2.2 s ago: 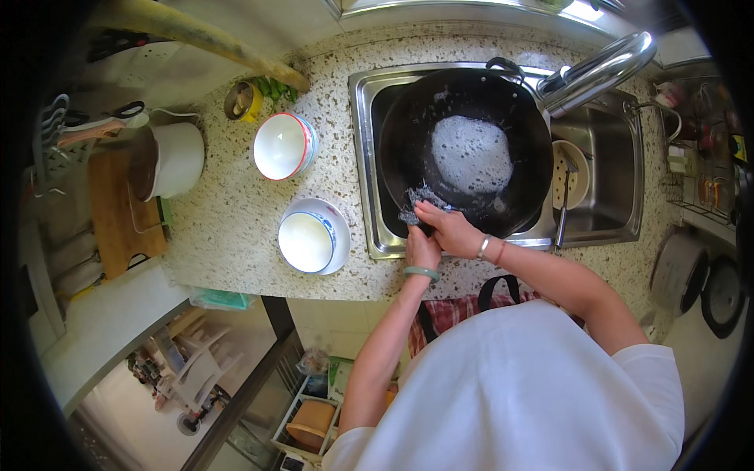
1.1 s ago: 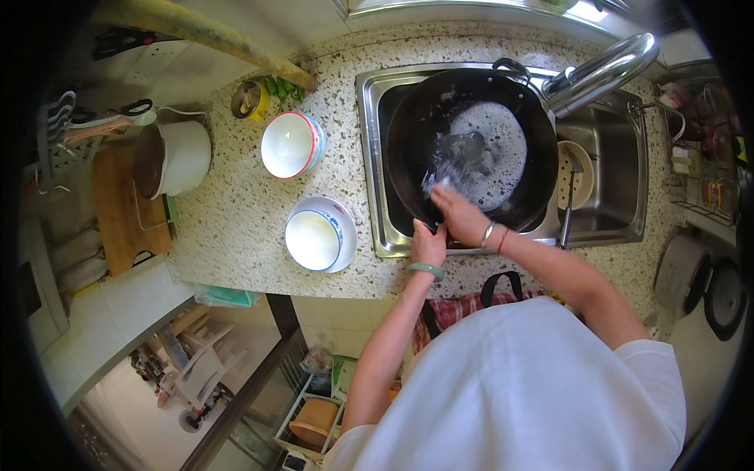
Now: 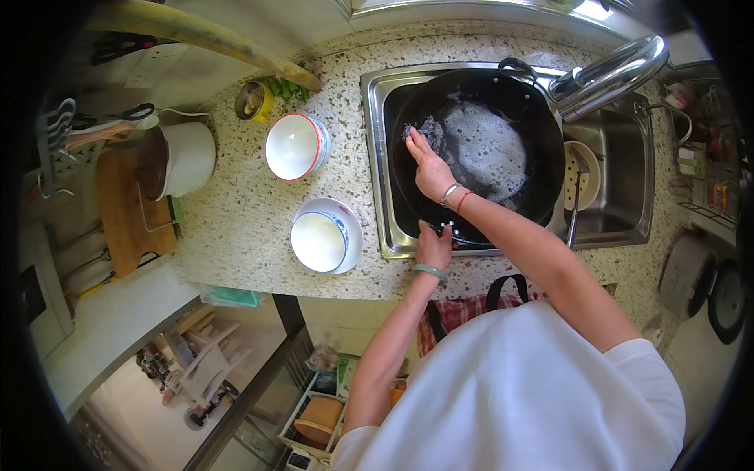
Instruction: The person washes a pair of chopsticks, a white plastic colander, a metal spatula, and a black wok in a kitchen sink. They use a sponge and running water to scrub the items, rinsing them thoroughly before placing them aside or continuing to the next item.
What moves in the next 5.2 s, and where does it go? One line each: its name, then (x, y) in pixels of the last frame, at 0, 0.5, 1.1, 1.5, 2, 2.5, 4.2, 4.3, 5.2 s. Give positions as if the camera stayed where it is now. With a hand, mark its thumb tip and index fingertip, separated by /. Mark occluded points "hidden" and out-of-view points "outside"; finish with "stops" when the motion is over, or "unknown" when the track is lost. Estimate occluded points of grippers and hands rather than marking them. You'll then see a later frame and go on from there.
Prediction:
gray scrubbing cloth: (422, 133) (418, 150) (424, 169) (439, 197) (429, 185) (445, 191) (500, 208) (501, 208) (511, 186)
left hand: (448, 225)/(425, 221) (448, 227)/(431, 223) (440, 223)/(429, 223) (430, 223)/(430, 224) (443, 226)/(432, 224) (439, 225)/(432, 226) stops
right hand: (423, 171)/(406, 145) (425, 189)/(406, 161) (441, 199)/(416, 175) (460, 225)/(437, 202) (455, 215)/(434, 198) (457, 212)/(443, 207) (494, 232)/(491, 231) (505, 220)/(502, 219) (507, 210)/(504, 209)

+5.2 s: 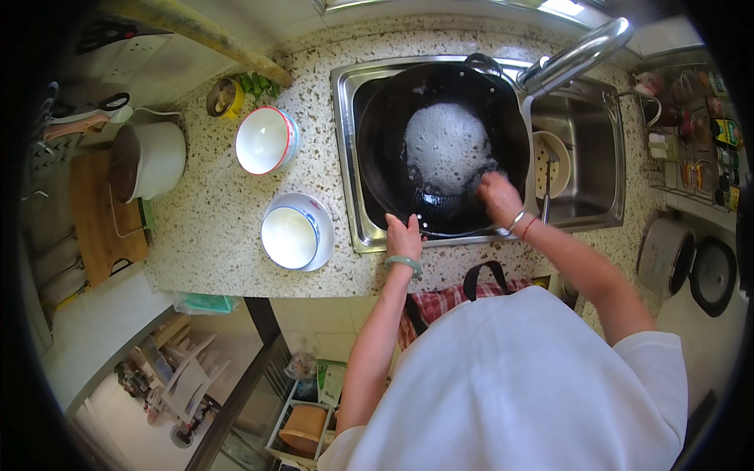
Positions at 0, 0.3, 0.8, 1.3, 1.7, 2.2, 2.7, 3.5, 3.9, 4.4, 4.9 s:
gray scrubbing cloth: (483, 177) (454, 200) (433, 122) (461, 80) (491, 157) (400, 126) (471, 115) (458, 164) (458, 164) (458, 164) (447, 176)
right hand: (479, 201)/(476, 200) (458, 215)/(447, 210) (440, 148)/(428, 132) (474, 121)/(457, 96) (479, 192)/(478, 174) (406, 162)/(394, 142) (456, 148)/(449, 127) (527, 120)/(531, 120) (489, 138)/(489, 135) (528, 121)/(530, 118) (481, 139)/(479, 128)

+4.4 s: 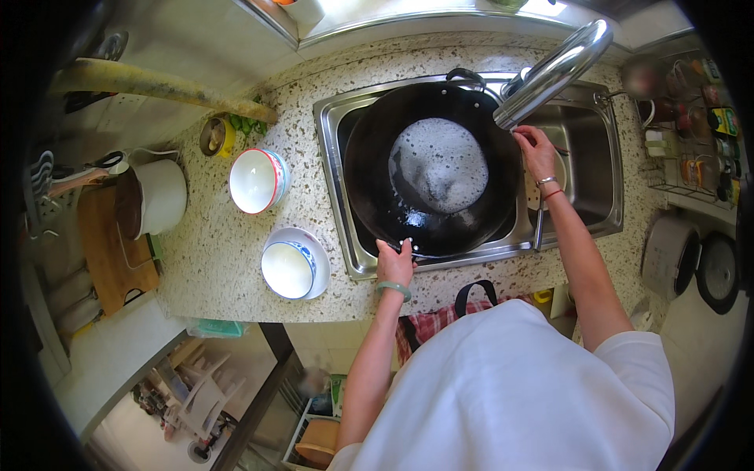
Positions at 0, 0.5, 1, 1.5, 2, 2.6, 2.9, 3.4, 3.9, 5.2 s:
gray scrubbing cloth: (436, 188) (430, 202) (425, 214) (400, 198) (394, 202) (388, 213) (390, 221) (394, 221) (386, 213) (380, 192)
right hand: (516, 133)/(518, 128) (468, 158)/(465, 146) (426, 231)/(419, 209) (411, 216)/(398, 198) (409, 226)/(397, 207) (401, 229)/(390, 214) (399, 235)/(386, 218) (406, 223)/(399, 218) (401, 226)/(389, 211) (397, 208)/(388, 200)

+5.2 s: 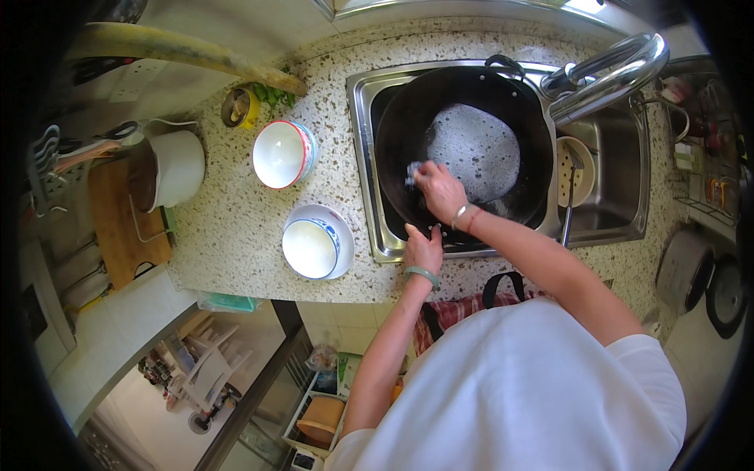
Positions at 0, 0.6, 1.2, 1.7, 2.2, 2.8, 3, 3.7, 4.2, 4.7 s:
gray scrubbing cloth: (415, 173) (412, 191) (405, 185) (404, 159) (406, 148) (412, 118) (388, 163) (497, 112) (452, 158) (480, 89)
right hand: (427, 191)/(419, 182) (422, 202)/(415, 195) (419, 197)/(410, 188) (413, 179)/(406, 170) (416, 166)/(406, 157) (411, 132)/(411, 110) (397, 174)/(388, 153) (503, 131)/(493, 110) (443, 189)/(446, 169) (486, 134)/(477, 99)

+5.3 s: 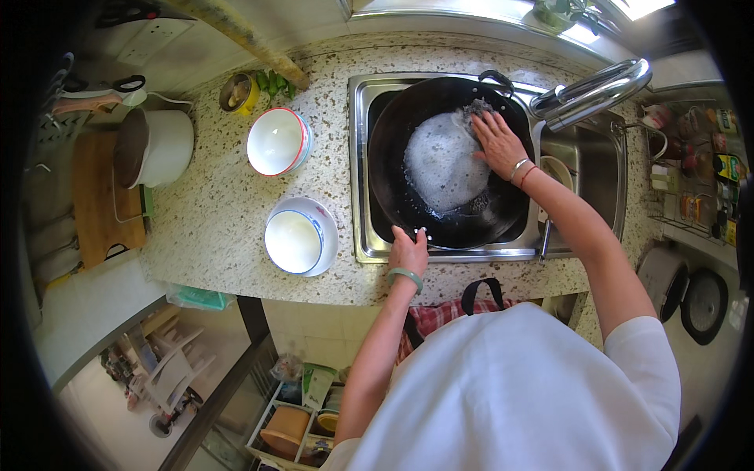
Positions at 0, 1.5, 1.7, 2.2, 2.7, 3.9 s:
black wok with wooden handle: (452, 162) (453, 164) (450, 163) (450, 165) (451, 165) (423, 178)
gray scrubbing cloth: (477, 114) (469, 112) (494, 139) (493, 140) (495, 146) (458, 166)
left hand: (420, 230)/(400, 230) (424, 232)/(403, 234) (423, 232)/(402, 235) (423, 233)/(399, 232) (423, 233)/(399, 233) (408, 258)/(410, 273)
right hand: (479, 156)/(478, 125) (481, 122)/(479, 120) (501, 145)/(501, 143) (501, 142)/(499, 141) (501, 150)/(500, 150) (461, 170)/(457, 166)

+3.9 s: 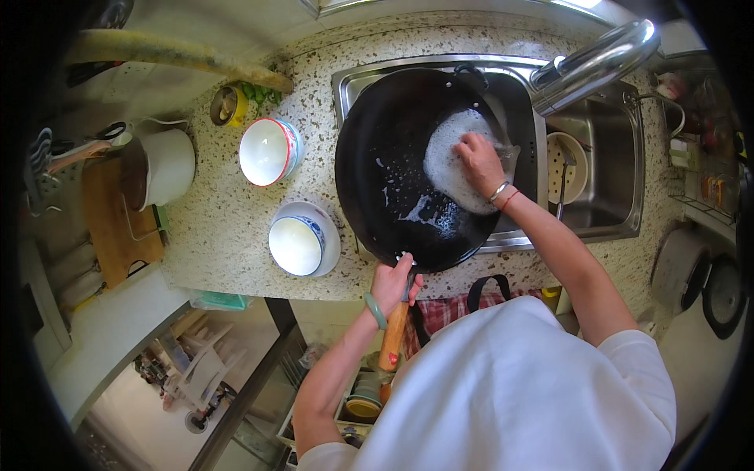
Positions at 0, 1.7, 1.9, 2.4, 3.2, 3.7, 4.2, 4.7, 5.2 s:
black wok with wooden handle: (421, 168) (399, 185) stops
gray scrubbing cloth: (459, 151) (424, 197) (429, 197) (405, 243) (428, 239) (460, 189) (458, 197) (440, 232) (453, 209)
left hand: (410, 253)/(414, 268) (393, 266)/(398, 279) (395, 263)/(401, 275) stops
right hand: (463, 155)/(459, 150) (430, 209)/(430, 207) (436, 204)/(435, 203) (419, 244)/(419, 240) (445, 239)/(443, 239) (475, 195)/(468, 191) (469, 202)/(467, 200) (453, 239)/(451, 237) (470, 215)/(463, 214)

